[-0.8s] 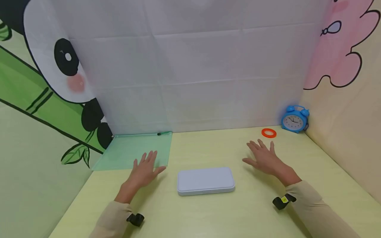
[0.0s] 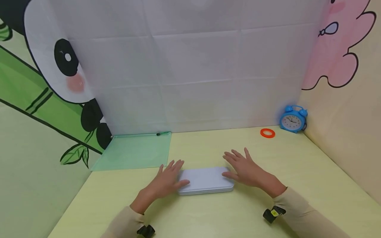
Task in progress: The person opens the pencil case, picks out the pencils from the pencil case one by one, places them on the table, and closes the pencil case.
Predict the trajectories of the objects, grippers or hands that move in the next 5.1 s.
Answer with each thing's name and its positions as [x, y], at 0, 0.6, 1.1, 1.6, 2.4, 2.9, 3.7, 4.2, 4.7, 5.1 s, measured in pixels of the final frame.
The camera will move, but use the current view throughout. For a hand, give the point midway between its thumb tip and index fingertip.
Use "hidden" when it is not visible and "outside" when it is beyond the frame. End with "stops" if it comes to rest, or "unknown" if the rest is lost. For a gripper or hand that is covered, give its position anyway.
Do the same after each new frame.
pale lavender pencil case: [205, 180] [204, 181] [205, 180] [205, 180] [205, 180] [203, 180] [203, 170] [203, 167] stops
left hand: [181, 171] [185, 180] [185, 180] [186, 179] [186, 179] [182, 178] [177, 169] [177, 175] stops
right hand: [218, 165] [211, 179] [212, 179] [211, 178] [211, 176] [213, 171] [218, 154] [221, 158] [218, 162] [217, 161]

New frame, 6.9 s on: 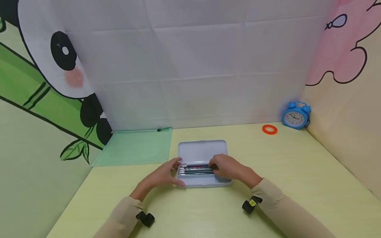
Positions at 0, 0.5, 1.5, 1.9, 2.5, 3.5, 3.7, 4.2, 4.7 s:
green pencil: [203, 172] [205, 170] [224, 153] [243, 150] [256, 154] [259, 160] stops
right hand: [207, 170] [207, 170] [226, 155] [244, 153] [254, 155] [257, 160] [257, 160] [257, 160] [253, 152]

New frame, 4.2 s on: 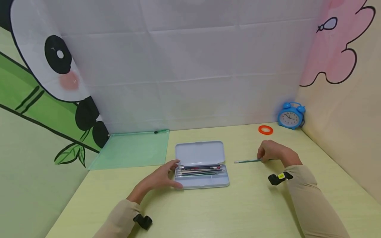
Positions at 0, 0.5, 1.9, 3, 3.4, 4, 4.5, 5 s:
dark blue pencil: hidden hidden [200, 172] [200, 172] [200, 172] [201, 167] [211, 154] [221, 151]
right hand: [253, 160] [249, 152] [210, 169] [204, 172] [203, 171] [205, 167] [214, 157] [224, 153]

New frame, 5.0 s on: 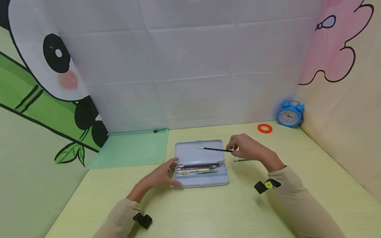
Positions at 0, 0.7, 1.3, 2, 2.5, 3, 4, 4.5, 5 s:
dark blue pencil: [220, 150] [242, 156] [251, 160] [253, 162] [256, 161] [257, 162] [255, 161] [256, 160] [258, 159]
right hand: [223, 152] [242, 157] [249, 160] [253, 161] [255, 161] [257, 161] [255, 159] [254, 158] [248, 154]

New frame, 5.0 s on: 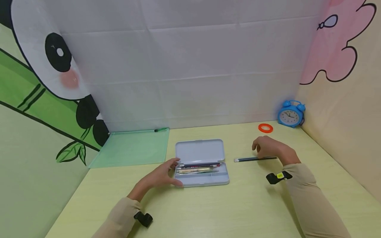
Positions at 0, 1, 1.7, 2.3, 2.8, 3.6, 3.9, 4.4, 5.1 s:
right hand: [249, 153] [217, 161] [207, 165] [205, 165] [205, 164] [204, 164] [204, 165] [206, 165] [208, 161]

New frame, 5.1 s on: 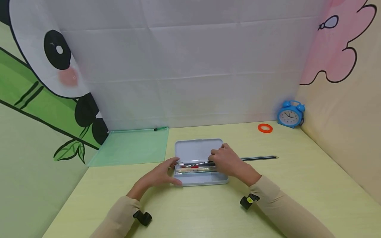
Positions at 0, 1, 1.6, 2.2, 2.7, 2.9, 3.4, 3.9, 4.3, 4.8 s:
black pencil: [204, 163] [236, 156] [250, 154] [253, 156] [258, 163] [258, 164] [256, 163] stops
right hand: [207, 161] [236, 157] [246, 155] [250, 158] [256, 162] [256, 162] [255, 162] stops

